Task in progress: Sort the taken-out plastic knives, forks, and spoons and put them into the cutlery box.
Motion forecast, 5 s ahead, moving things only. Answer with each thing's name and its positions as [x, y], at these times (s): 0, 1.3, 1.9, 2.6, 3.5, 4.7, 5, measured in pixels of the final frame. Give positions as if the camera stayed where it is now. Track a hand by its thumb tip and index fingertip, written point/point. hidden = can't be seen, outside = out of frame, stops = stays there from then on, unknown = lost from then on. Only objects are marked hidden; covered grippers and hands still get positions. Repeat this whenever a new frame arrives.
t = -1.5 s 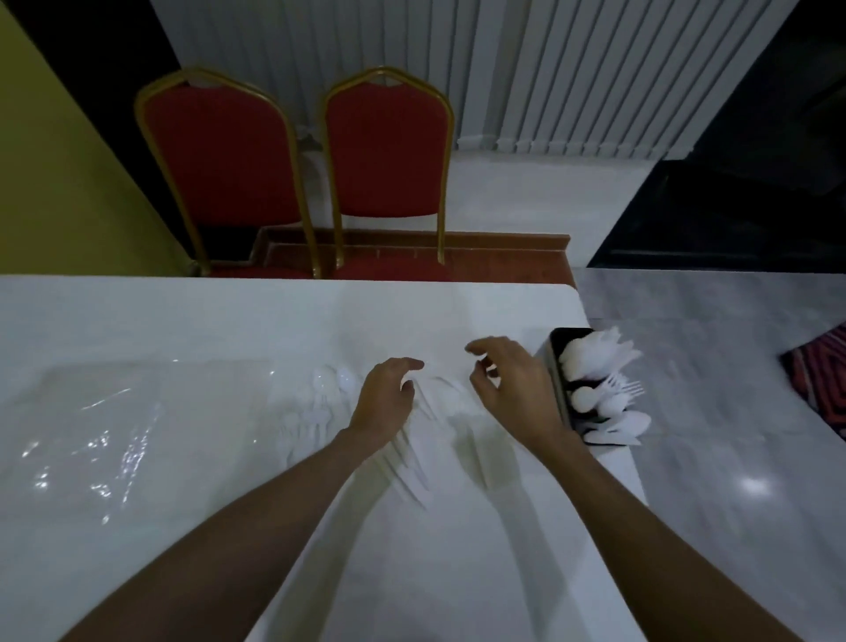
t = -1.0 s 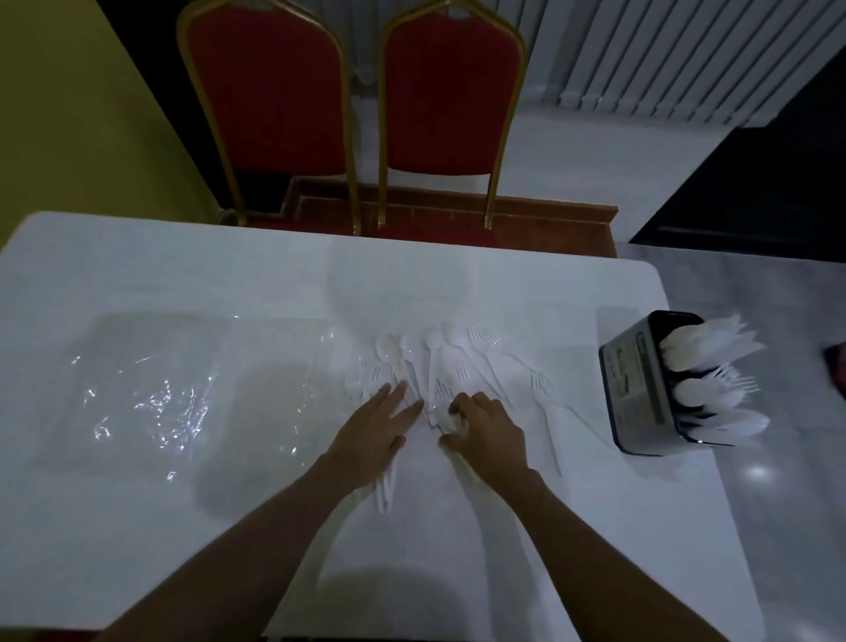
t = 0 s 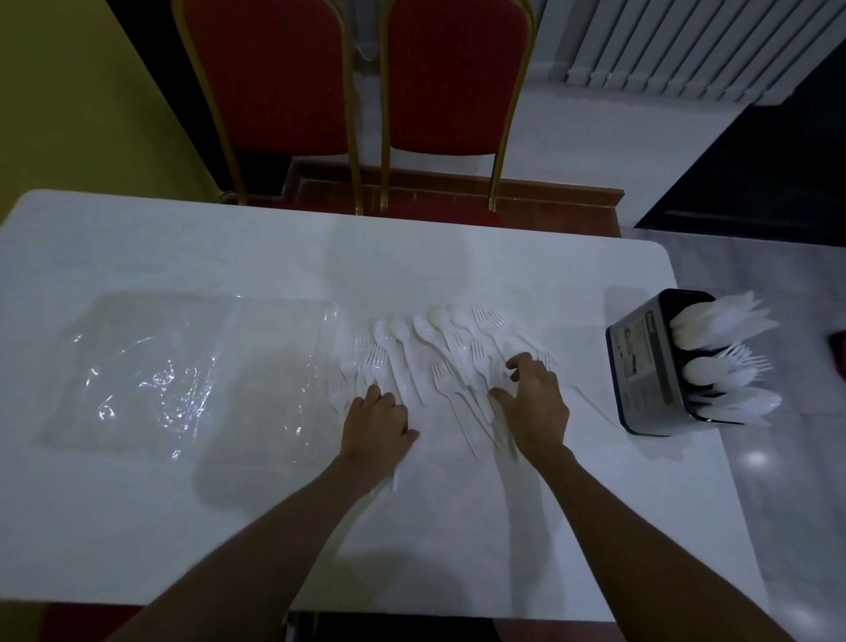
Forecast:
white plastic knives: [500, 377] [492, 367] [517, 369] [502, 372] [498, 384] [638, 336] outside
white plastic knives: hidden [374, 431] [374, 431] [366, 418] [369, 410] [490, 284] [643, 251]
left hand: [417, 422]/[400, 419] [373, 406]/[357, 406] [403, 402]/[395, 403] [364, 416]/[365, 425] [385, 439]/[362, 436] [503, 300]/[493, 311] [661, 271]/[649, 275]
right hand: [492, 390]/[507, 372] [495, 386]/[499, 385] [513, 383]/[514, 382] [495, 387]/[497, 382] [493, 406]/[494, 398] [609, 351]/[617, 352] [815, 308]/[824, 303]

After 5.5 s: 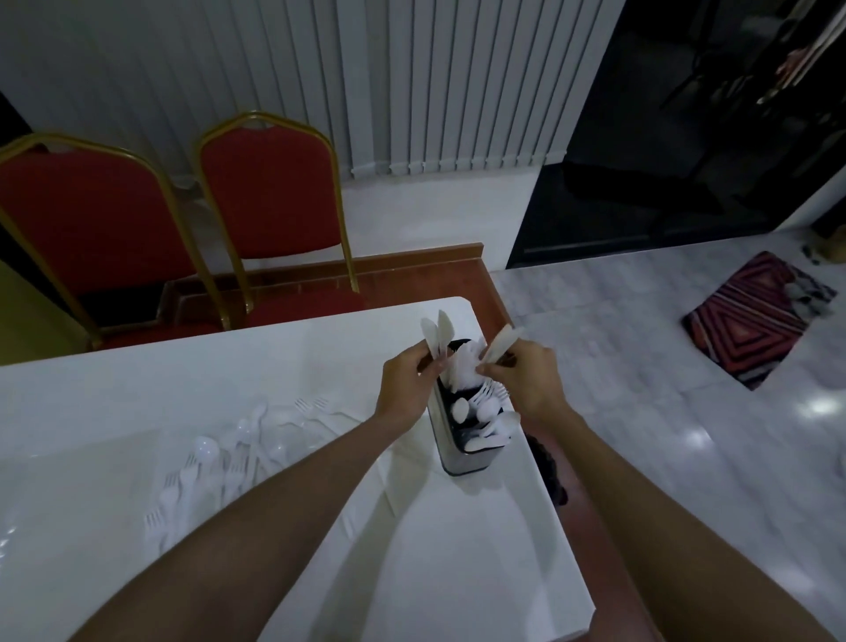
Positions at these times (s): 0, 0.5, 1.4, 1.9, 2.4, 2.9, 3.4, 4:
white plastic knives: [494, 352] [487, 355] [468, 358] hidden hidden hidden hidden hidden
white plastic knives: [439, 343] [447, 362] [451, 369] hidden hidden hidden hidden hidden
left hand: [445, 357]/[448, 352] [447, 375]/[446, 372] [442, 380]/[442, 386] [343, 413]/[350, 393] [253, 481]/[259, 461] [213, 565]/[194, 531] [204, 533]/[199, 538] [222, 543]/[218, 539]
right hand: [479, 371]/[491, 368] [476, 375]/[479, 369] [474, 362]/[479, 351] [438, 354]/[430, 342] [342, 414]/[333, 408] [287, 544]/[269, 499] [328, 488]/[325, 494] [298, 491]/[300, 485]

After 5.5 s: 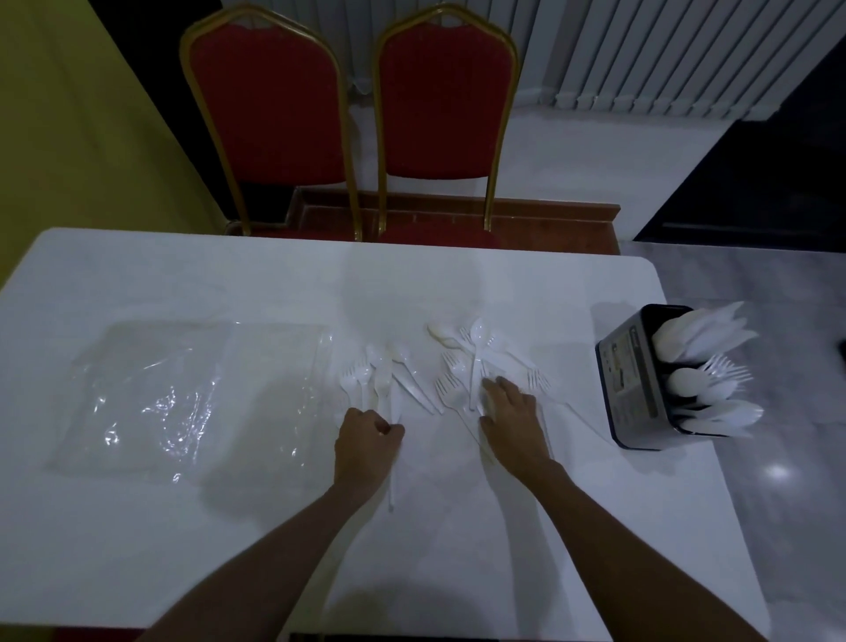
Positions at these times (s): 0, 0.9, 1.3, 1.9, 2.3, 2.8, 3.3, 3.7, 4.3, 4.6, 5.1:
white plastic knife: [394, 437] [408, 409] [436, 382] [658, 277] [721, 332] [717, 333] hidden hidden hidden hidden hidden
white plastic fork: hidden [490, 383] [538, 370] [776, 325] [805, 375] [772, 372] [756, 372] [716, 383] [705, 361] [708, 368] [731, 392]
left hand: [396, 427]/[389, 440] [406, 418]/[407, 422] [430, 385]/[435, 372] [669, 296]/[659, 288] [721, 339]/[716, 340] [729, 337]/[712, 331] [711, 339]/[697, 341] [689, 348]/[708, 327] [655, 349]/[676, 338] [651, 361]/[668, 358] [657, 377]/[665, 377]
right hand: [486, 419]/[486, 386] [491, 400]/[483, 395] [551, 383]/[535, 358] [794, 325]/[776, 296] [840, 346]/[821, 318] [808, 350]/[784, 325] [761, 375]/[745, 359] [702, 388]/[708, 382] [691, 362]/[712, 358] [729, 359]/[733, 360] [802, 363]/[795, 368]

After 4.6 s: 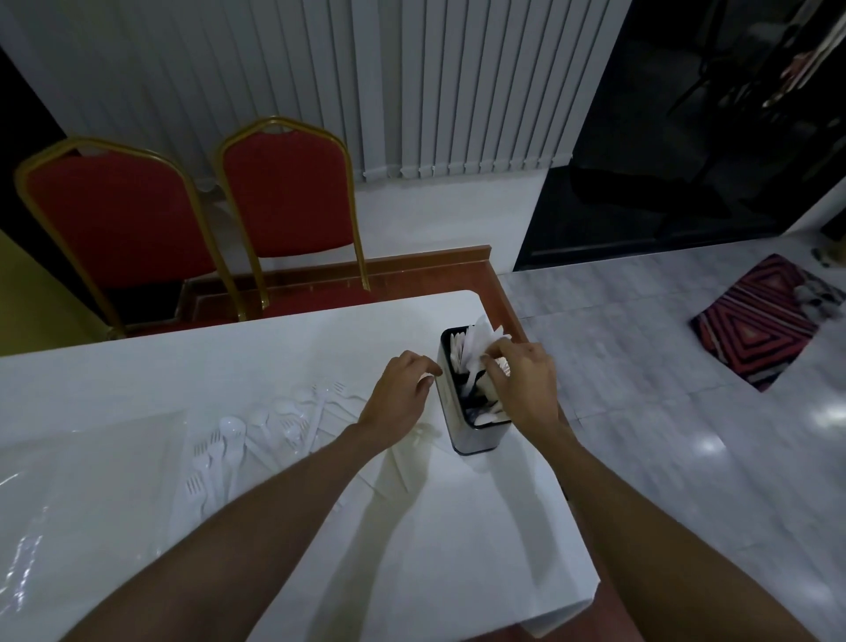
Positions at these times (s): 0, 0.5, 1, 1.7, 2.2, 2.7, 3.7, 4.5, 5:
bunch of white plastic forks: hidden hidden hidden hidden hidden hidden [259, 466] [216, 459] [202, 462]
bunch of white plastic forks: hidden hidden hidden hidden hidden hidden [349, 393] [331, 366] [314, 427]
left hand: [427, 376]/[441, 370] [439, 387]/[450, 385] [434, 395]/[444, 384] [316, 429]/[324, 409] [243, 480]/[234, 474] [236, 478]/[231, 468] [280, 465]/[269, 466] [248, 466]/[241, 469] [232, 479]/[222, 474]
right hand: [486, 360]/[491, 360] [517, 352]/[517, 357] [501, 386]/[501, 382] [386, 400]/[374, 389] [340, 454]/[348, 447] [335, 416]/[342, 412] [352, 407]/[354, 405] [330, 382]/[338, 392] [313, 448]/[322, 449]

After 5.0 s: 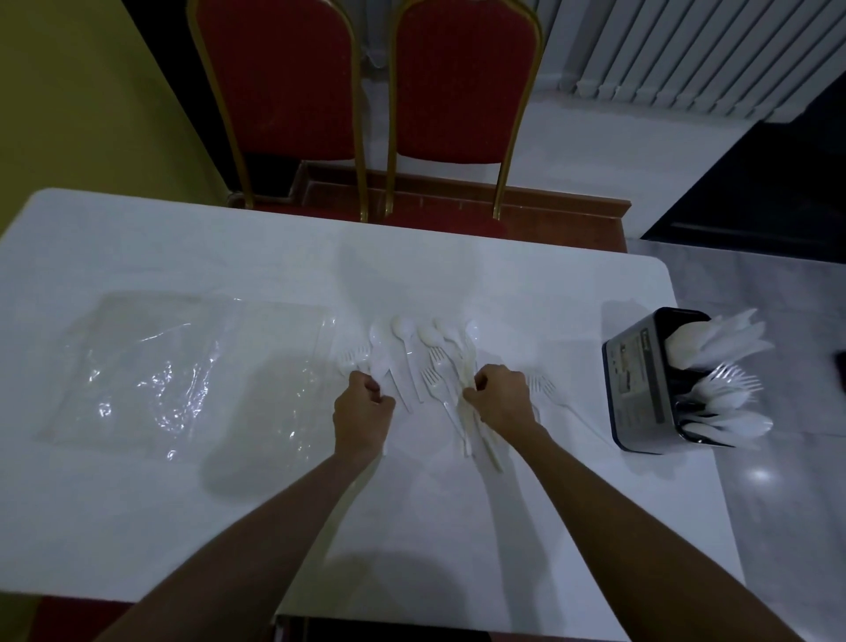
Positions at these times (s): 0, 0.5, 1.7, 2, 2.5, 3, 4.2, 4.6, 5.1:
bunch of white plastic forks: [360, 373] [351, 377] [341, 378] [350, 374] [340, 366] [352, 378] [630, 274] [637, 295] [658, 305]
bunch of white plastic forks: [473, 371] [473, 380] [453, 377] [457, 376] [454, 375] [454, 378] [796, 343] [752, 359] [734, 358]
left hand: [386, 399]/[378, 392] [366, 397]/[358, 388] [344, 385]/[333, 388] [389, 403]/[342, 386] [346, 383]/[341, 389] [357, 398]/[361, 394] [648, 307]/[666, 306] [656, 320]/[670, 325] [673, 331]/[689, 340]
right hand: [468, 392]/[477, 397] [467, 396]/[484, 384] [449, 399]/[457, 401] [453, 396]/[466, 389] [446, 403]/[459, 400] [446, 402]/[461, 405] [767, 358]/[770, 361] [720, 366]/[743, 392] [703, 385]/[737, 400]

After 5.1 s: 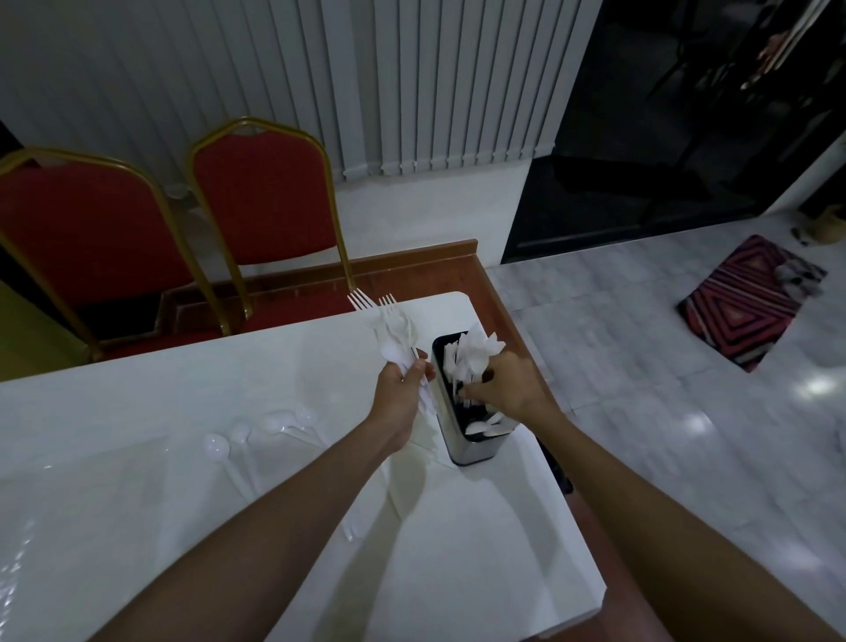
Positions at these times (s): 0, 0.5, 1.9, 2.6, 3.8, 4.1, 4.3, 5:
bunch of white plastic forks: [399, 344] [408, 343] [420, 367] [428, 397] [401, 381] [397, 381] [397, 377] [403, 381]
left hand: [419, 360]/[431, 363] [426, 365]/[439, 372] [426, 381]/[442, 396] [460, 428]/[435, 433] [401, 408]/[412, 411] [397, 405]/[410, 404] [397, 405]/[409, 402] [404, 408]/[414, 406]
right hand: [464, 393]/[488, 396] [463, 375]/[476, 353] [476, 345]/[485, 350] [470, 346]/[474, 350] [476, 350]/[485, 351] [488, 343]/[496, 352] [477, 356]/[490, 368] [464, 387]/[473, 367]

